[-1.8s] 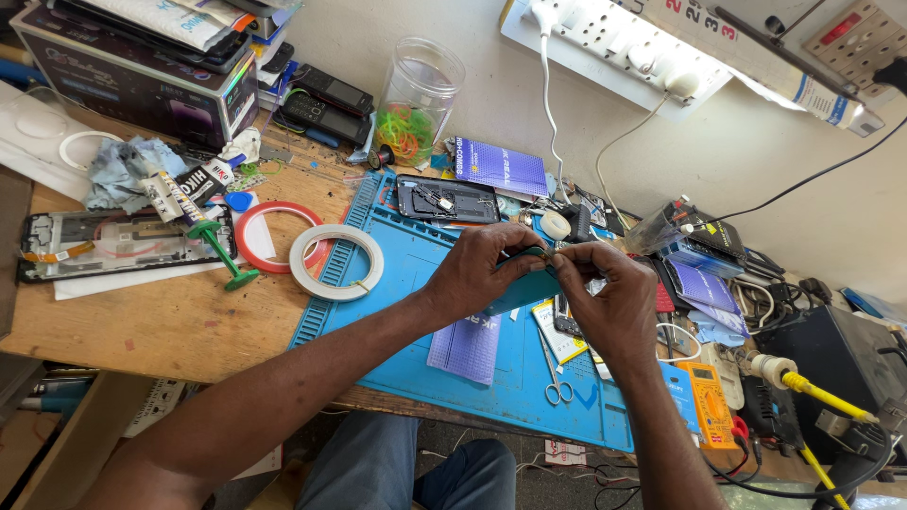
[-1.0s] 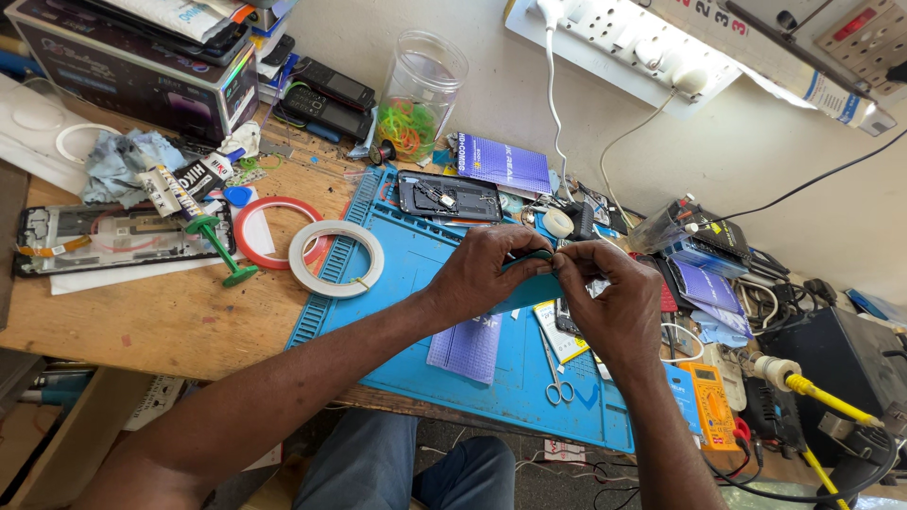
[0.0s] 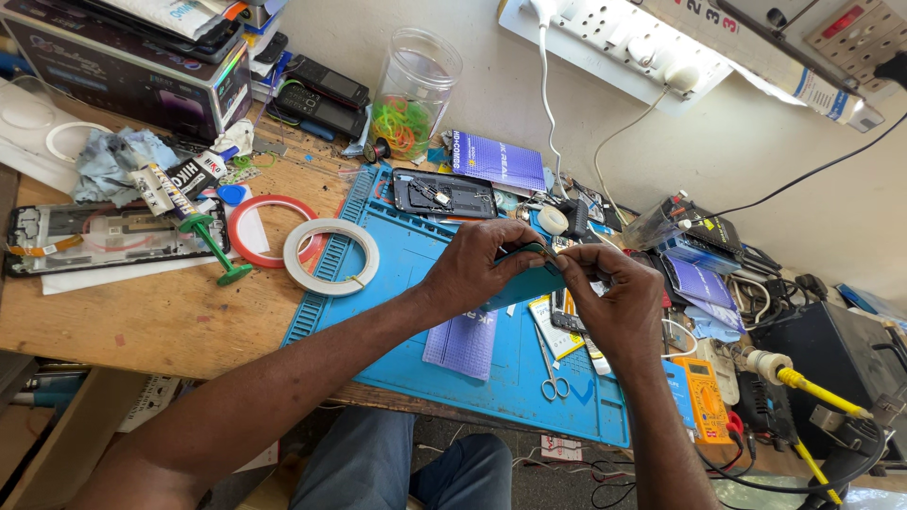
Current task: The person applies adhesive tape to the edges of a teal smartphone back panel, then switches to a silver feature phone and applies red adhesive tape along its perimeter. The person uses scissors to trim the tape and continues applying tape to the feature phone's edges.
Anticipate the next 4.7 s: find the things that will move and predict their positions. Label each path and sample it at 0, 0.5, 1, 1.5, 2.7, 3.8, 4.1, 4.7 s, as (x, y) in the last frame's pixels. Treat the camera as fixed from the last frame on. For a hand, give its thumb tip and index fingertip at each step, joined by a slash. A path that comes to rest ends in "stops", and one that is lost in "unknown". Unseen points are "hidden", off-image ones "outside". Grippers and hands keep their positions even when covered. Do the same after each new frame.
teal phone panel: (524, 282) (521, 281) (521, 279) (522, 280) (502, 317) (499, 329) (498, 325) (528, 304)
left hand: (543, 262)/(542, 248) (539, 256)/(539, 247) (536, 254)/(540, 243) (536, 254)/(538, 241) (536, 273)/(538, 268) (534, 275)/(537, 270) (535, 266)/(538, 269) (538, 271)/(547, 268)
right hand: (559, 261)/(565, 252) (574, 259)/(572, 247) (567, 262)/(570, 254) (559, 269)/(565, 253) (551, 276)/(545, 267) (543, 297)/(547, 269) (551, 298)/(557, 263) (566, 298)/(564, 283)

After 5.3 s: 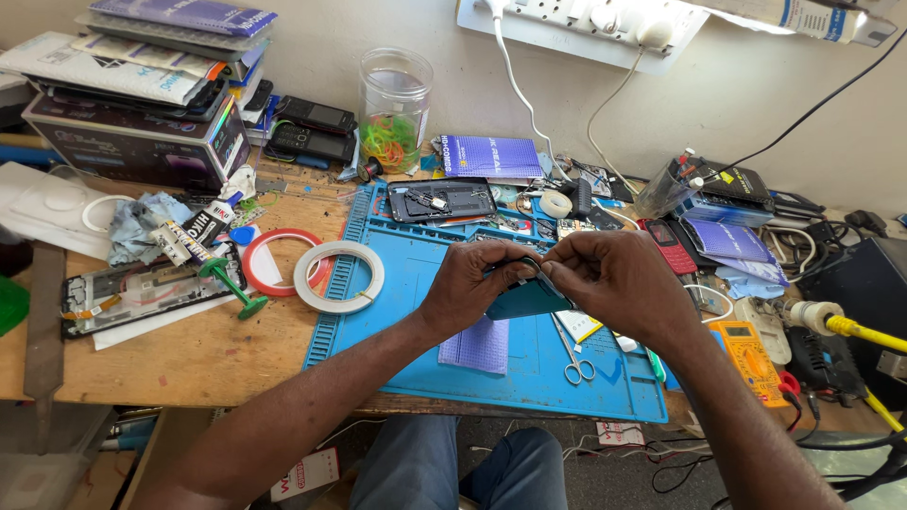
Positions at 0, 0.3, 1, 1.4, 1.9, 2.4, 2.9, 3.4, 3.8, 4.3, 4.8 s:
teal phone panel: (527, 296) (527, 296) (517, 289) (512, 285) (506, 286) (506, 287) (503, 286) (497, 284) stops
left hand: (533, 271)/(539, 262) (535, 273)/(541, 263) (522, 254)/(530, 254) (517, 247)/(525, 248) (512, 242)/(521, 244) (511, 238)/(522, 241) (509, 233)/(522, 238) (510, 247)/(513, 237) (510, 242)/(507, 233) (503, 236)/(505, 227) (502, 238)/(503, 231)
right hand: (547, 270)/(553, 274) (545, 271)/(555, 276) (554, 275)/(554, 266) (539, 261)/(545, 250) (535, 265)/(534, 247) (531, 255)/(533, 242) (530, 256)/(531, 243) (534, 262)/(532, 244) (530, 256)/(534, 243) (537, 264)/(540, 234) (532, 272)/(528, 247)

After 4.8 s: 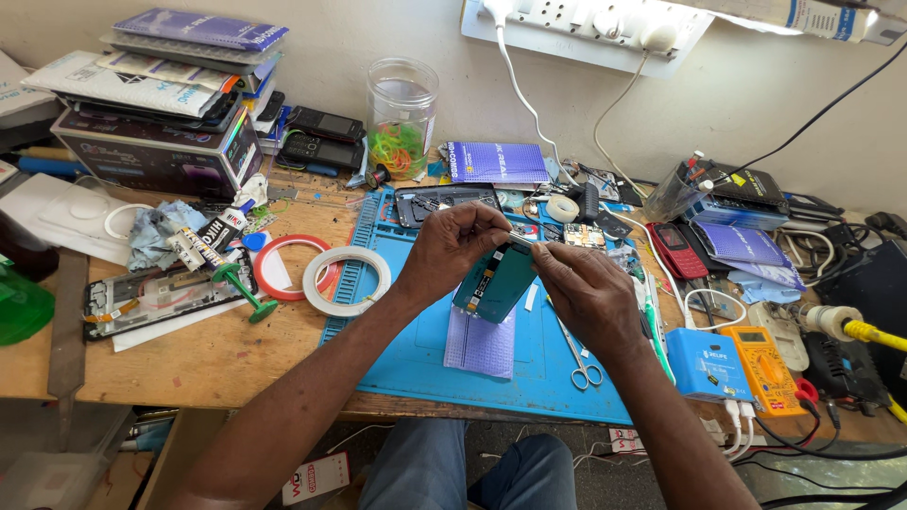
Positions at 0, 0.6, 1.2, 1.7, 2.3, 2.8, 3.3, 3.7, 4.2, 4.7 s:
teal phone panel: (497, 280) (500, 283) (509, 286) (508, 286) (508, 286) (507, 285) (500, 286) (503, 282) (501, 261) (559, 266)
left hand: (507, 238)/(508, 232) (508, 240)/(508, 232) (517, 249)/(516, 240) (517, 250)/(517, 241) (518, 249)/(517, 240) (517, 245)/(516, 236) (517, 244)/(515, 237) (513, 240)/(513, 234) (479, 206)/(483, 215) (519, 270)/(510, 255)
right hand: (536, 272)/(532, 247) (539, 253)/(537, 248) (544, 260)/(544, 266) (545, 267)/(552, 264) (544, 264)/(550, 264) (551, 269)/(544, 246) (537, 265)/(540, 252) (532, 255)/(539, 251) (523, 302)/(518, 287) (606, 310)/(588, 290)

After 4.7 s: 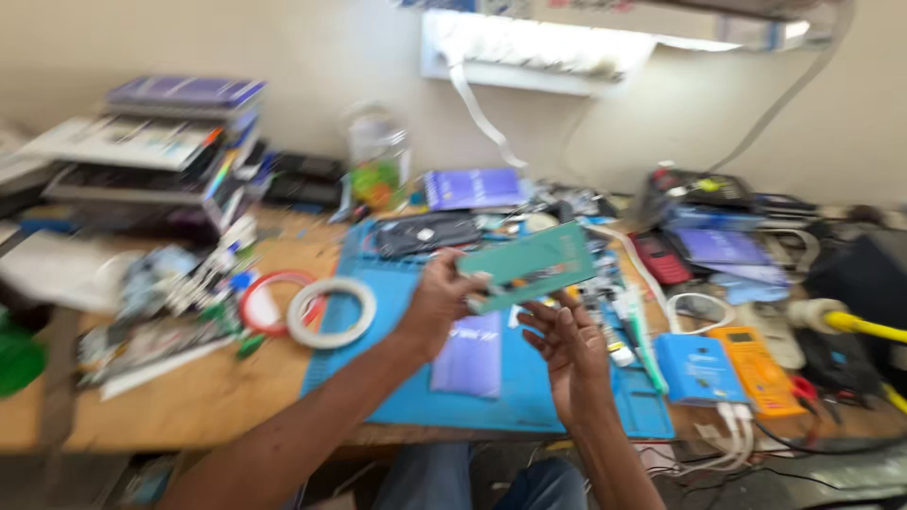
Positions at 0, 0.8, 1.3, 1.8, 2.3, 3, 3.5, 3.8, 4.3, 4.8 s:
teal phone panel: (526, 266) (455, 303) (447, 329) (502, 277) (477, 149) stops
purple bubble pouch: (468, 351) (468, 351) (468, 351) (441, 335) (446, 316) stops
silver and black phone frame: (602, 276) (602, 276) (602, 276) (602, 276) (602, 276) (602, 276) (580, 250) (499, 282) (445, 311) (451, 311)
red tape roll: (281, 302) (281, 302) (281, 302) (281, 302) (281, 302) (281, 302) (281, 302) (281, 302) (281, 302) (262, 275)
left hand: (485, 275)/(477, 261) (417, 361)/(407, 301) (443, 348)/(417, 286) (431, 334)/(408, 281) (336, 368)/(330, 315) (358, 319)/(358, 280) (424, 356)/(427, 312) (403, 301)/(400, 241) (388, 288)/(404, 243) (315, 282)/(323, 232)
right hand: (571, 305)/(555, 287) (469, 332)/(490, 281) (468, 341)/(491, 292) (521, 290)/(518, 277) (500, 138)/(506, 131) (555, 197)/(564, 181) (561, 271)/(605, 232) (538, 280)/(501, 273) (455, 354)/(490, 299) (490, 349)/(477, 275)

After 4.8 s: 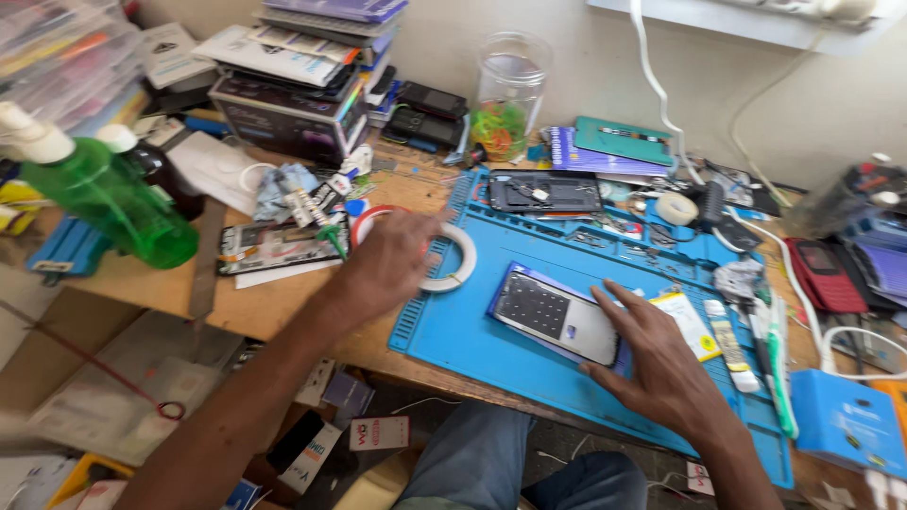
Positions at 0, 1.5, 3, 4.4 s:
silver and black phone frame: (557, 316) (541, 325) stops
red tape roll: (383, 237) (566, 241) (570, 312) (483, 312)
crumpled white tissue: (357, 160) (357, 160) hidden (463, 434)
left hand: (429, 254)/(447, 206) (529, 202)/(539, 207) (357, 156)/(356, 149) (469, 403)/(487, 401)
right hand: (591, 368)/(597, 286) (610, 238)/(590, 224) (612, 325)/(609, 307) (539, 289)/(528, 279)

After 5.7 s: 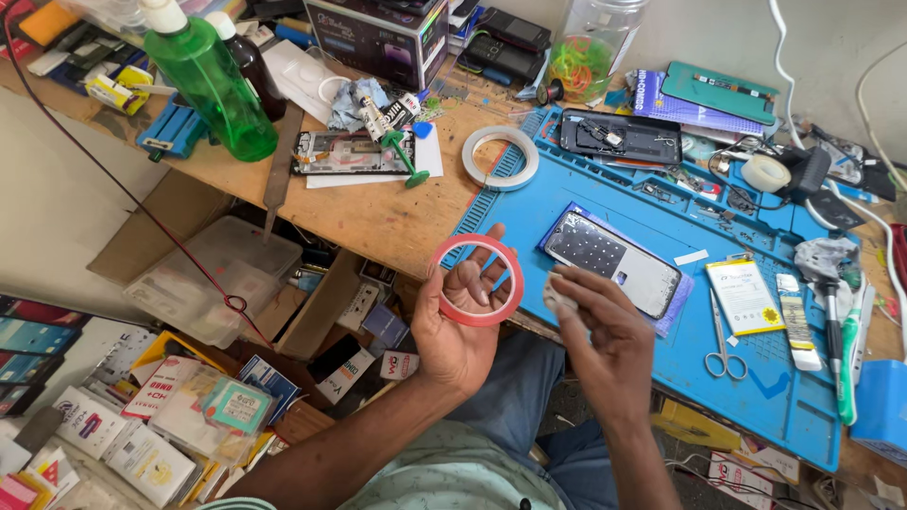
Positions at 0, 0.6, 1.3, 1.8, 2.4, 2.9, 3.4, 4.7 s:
red tape roll: (475, 280) (483, 272) (484, 268) (499, 283) (501, 301) (494, 299) (492, 287) (481, 269)
crumpled white tissue: (557, 296) (525, 323) (483, 359) (521, 335) (474, 286) (513, 260) (532, 259) (533, 283)
left hand: (429, 264)/(469, 299) (418, 256)/(471, 209) (432, 247)/(473, 204) (432, 256)/(498, 219) (450, 262)/(514, 233) (452, 267)/(516, 230) (441, 252)/(508, 219) (403, 247)/(464, 206)
right hand: (560, 311)/(558, 283) (536, 319)/(524, 304) (478, 355)/(485, 335) (520, 338)/(529, 318) (481, 289)/(480, 267) (519, 267)/(517, 246) (537, 266)/(537, 244) (528, 289)/(531, 261)

